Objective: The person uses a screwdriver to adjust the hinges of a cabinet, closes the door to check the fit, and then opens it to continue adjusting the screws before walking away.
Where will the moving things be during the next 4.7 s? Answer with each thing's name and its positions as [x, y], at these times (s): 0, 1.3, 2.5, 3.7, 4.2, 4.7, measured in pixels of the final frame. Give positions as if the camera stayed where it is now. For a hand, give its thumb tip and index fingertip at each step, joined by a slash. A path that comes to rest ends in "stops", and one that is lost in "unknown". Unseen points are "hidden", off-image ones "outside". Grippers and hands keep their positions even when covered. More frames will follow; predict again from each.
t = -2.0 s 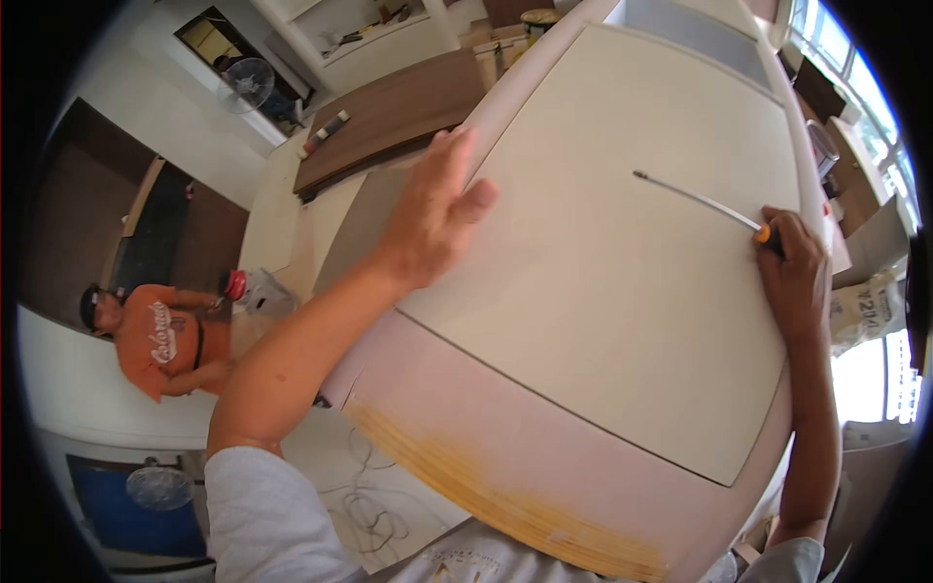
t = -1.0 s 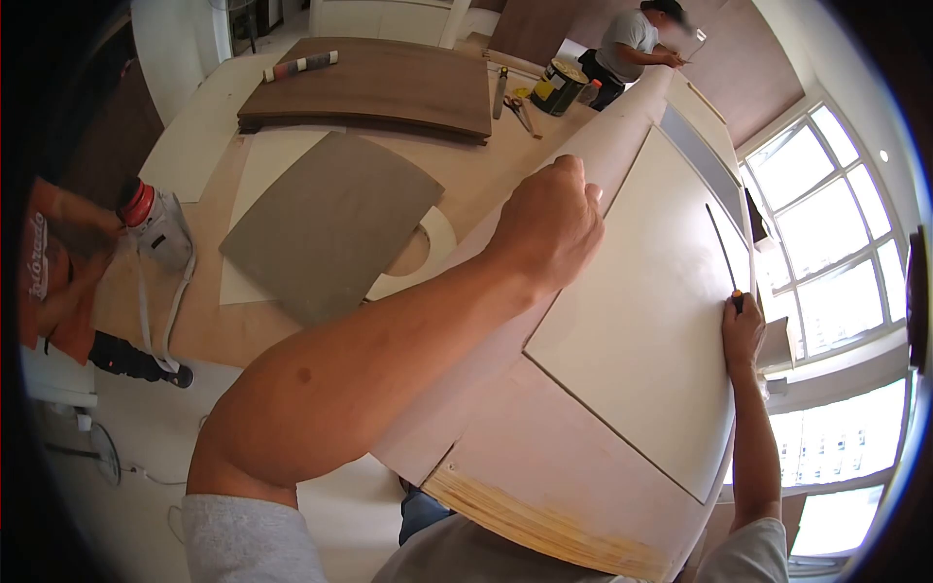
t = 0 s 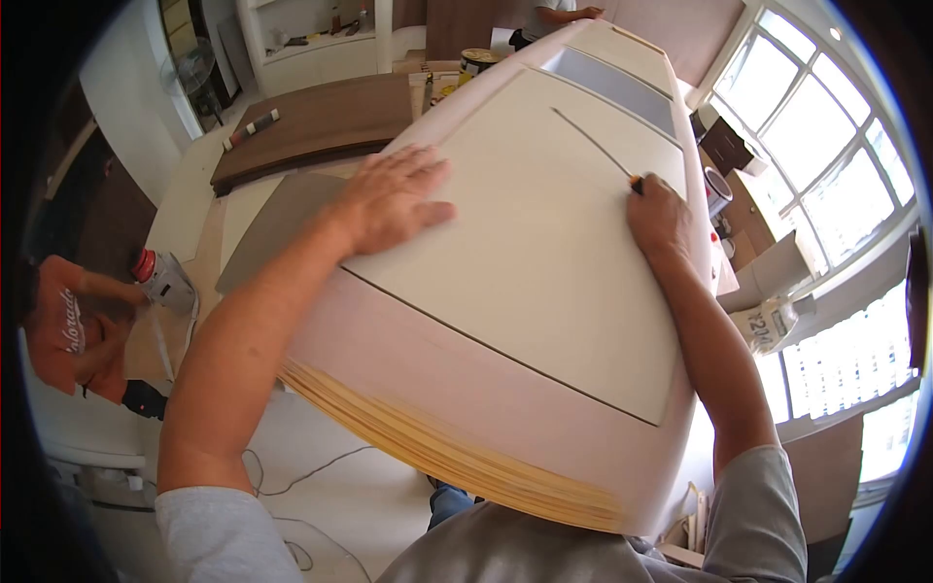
black and orange screwdriver: [615, 162] [599, 246] [614, 328] [772, 234] hidden hidden
large cream cabinet door: [539, 240] [539, 240] [539, 240] [635, 82] hidden hidden
left hand: [448, 210]/[438, 162] [407, 204]/[337, 187] [621, 314]/[611, 314] [803, 183]/[792, 175] unknown
right hand: [640, 191]/[645, 189] [629, 241]/[640, 239] [623, 138]/[627, 118] [638, 31]/[625, 36] unknown

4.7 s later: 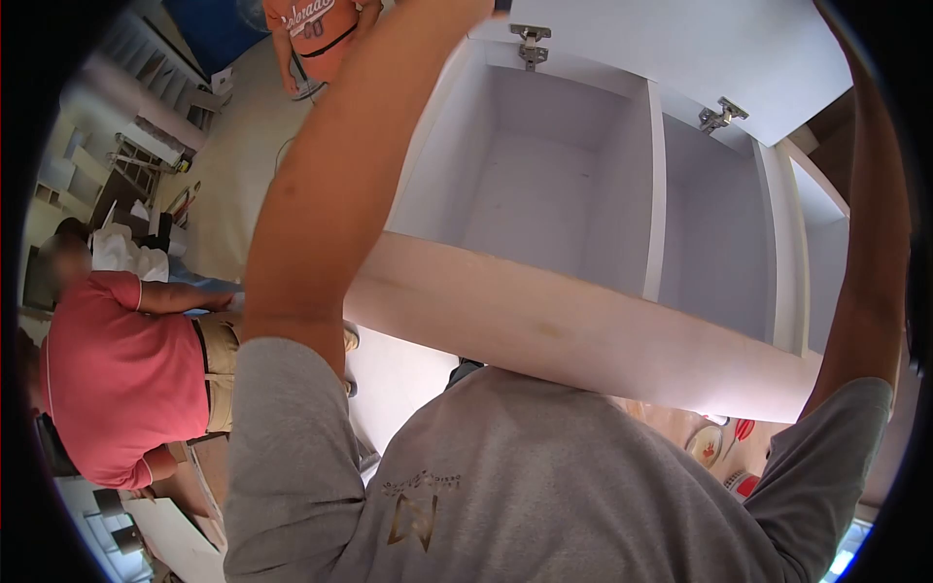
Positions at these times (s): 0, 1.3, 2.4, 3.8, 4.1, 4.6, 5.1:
black and orange screwdriver: hidden [493, 114] [509, 91] [503, 98] [499, 94] [493, 94] [501, 97]
large cream cabinet door: hidden outside [679, 40] stops

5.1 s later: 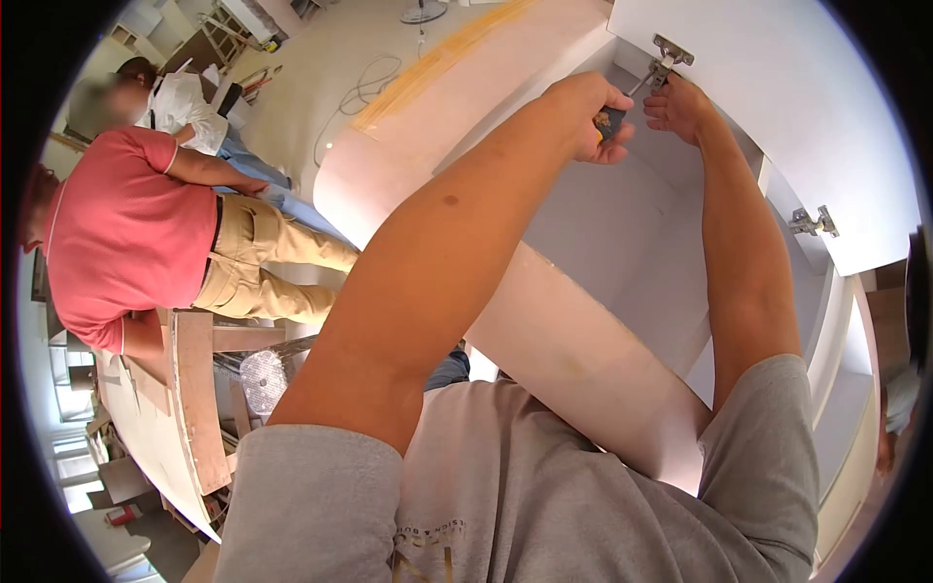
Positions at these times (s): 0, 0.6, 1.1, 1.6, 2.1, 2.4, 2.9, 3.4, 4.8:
black and orange screwdriver: [622, 103] [626, 96] [629, 109] [628, 115] [786, 282] [798, 323] [792, 293] stops
left hand: [625, 103]/[617, 108] [607, 109]/[605, 108] [633, 120]/[621, 127] [627, 134]/[615, 141] [793, 289]/[775, 295] [801, 321]/[797, 326] [800, 286]/[797, 284] [780, 230]/[777, 227] [802, 252]/[800, 252]
right hand: [668, 70]/[654, 93] [669, 73]/[654, 93] [664, 69]/[651, 91] [655, 84]/[646, 114] [829, 242]/[811, 256] [801, 279]/[782, 287] [768, 311]/[772, 305] [779, 301]/[776, 314] [783, 310]/[779, 318]

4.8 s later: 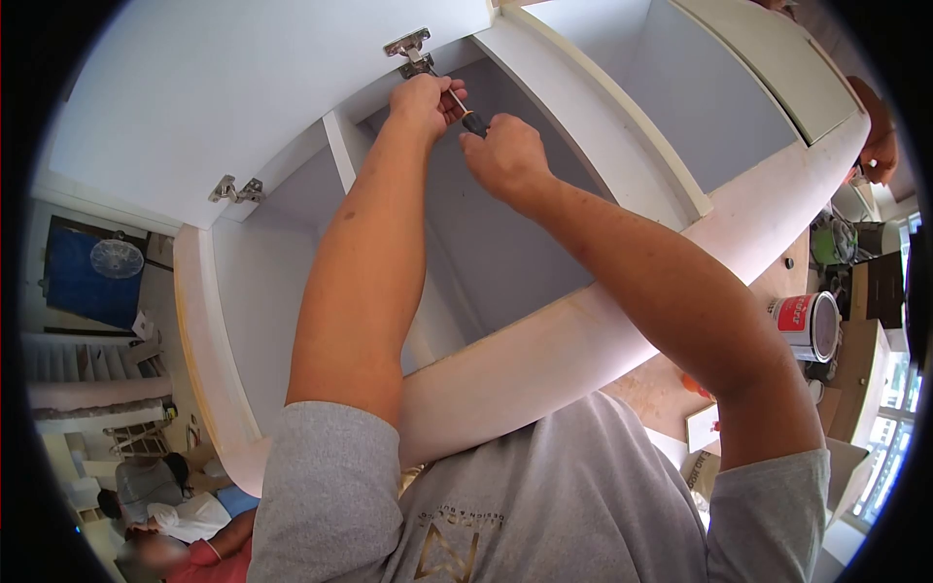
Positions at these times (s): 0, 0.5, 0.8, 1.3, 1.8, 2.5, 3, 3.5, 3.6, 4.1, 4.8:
black and orange screwdriver: [466, 115] [475, 112] [479, 122] [477, 109] [475, 112] [469, 117] [367, 234] [317, 239] [318, 243] [281, 253] [513, 153]
left hand: [445, 79]/[448, 79] [452, 79]/[462, 83] [456, 79]/[462, 85] [453, 78]/[460, 82] [447, 80]/[451, 91] [481, 105]/[496, 128] [368, 230]/[387, 238] [323, 254]/[339, 247] [321, 256]/[338, 248] [282, 264]/[301, 253] [523, 141]/[528, 156]
right hand: [470, 143]/[491, 143] [485, 141]/[498, 130] [471, 126]/[479, 135] [478, 133]/[498, 138] [493, 144]/[503, 143] [473, 126]/[475, 138] [437, 106]/[452, 106] [411, 87]/[433, 92] [407, 86]/[431, 90] [422, 91]/[440, 88] [512, 136]/[515, 181]

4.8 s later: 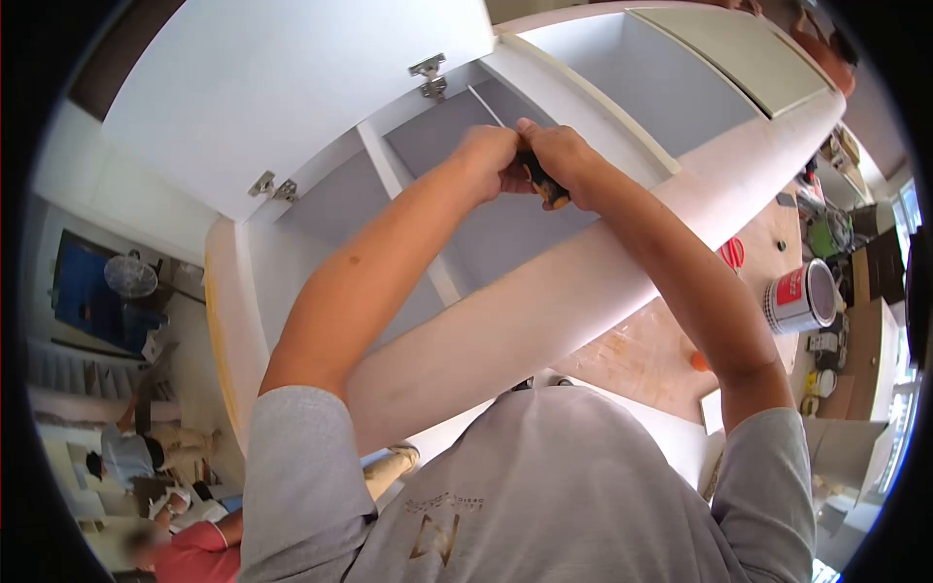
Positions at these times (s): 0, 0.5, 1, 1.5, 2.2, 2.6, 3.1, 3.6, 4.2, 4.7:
black and orange screwdriver: [518, 143] [503, 119] [491, 113] [485, 113] [484, 113] [484, 114] [484, 111] [485, 117] [476, 115] [490, 111]
left hand: [524, 134]/[529, 146] [436, 109]/[421, 116] [446, 91]/[433, 100] [447, 95]/[433, 100] [446, 95]/[432, 99] [446, 94]/[433, 99] [446, 94]/[433, 99] [441, 95]/[427, 100] stops
right hand: [516, 127]/[520, 165] [515, 137]/[528, 141] [501, 129]/[518, 136] [492, 128]/[508, 136] [491, 129]/[509, 137] [493, 128]/[511, 132] [495, 132]/[507, 123] [497, 145]/[496, 137] [481, 151]/[483, 142] [493, 132]/[495, 129]

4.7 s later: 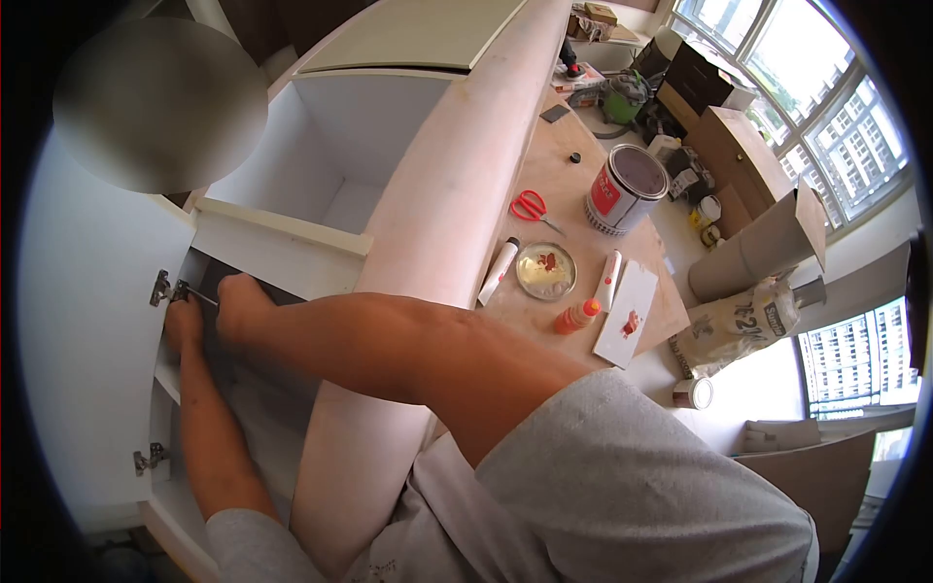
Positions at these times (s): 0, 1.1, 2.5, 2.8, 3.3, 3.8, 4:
black and orange screwdriver: [216, 303] [220, 309] [220, 315] [250, 316] [391, 166] [387, 156] [375, 168]
left hand: [190, 293]/[186, 307] [190, 292]/[188, 307] [193, 292]/[191, 304] [195, 322]/[196, 332] [198, 530]/[193, 526] [205, 551]/[194, 545] [199, 556]/[192, 557]
right hand: [229, 321]/[231, 313] [231, 321]/[241, 314] [219, 316]/[234, 320] [225, 309]/[242, 311] [369, 142]/[366, 148] [360, 139]/[362, 146] [348, 151]/[349, 154]

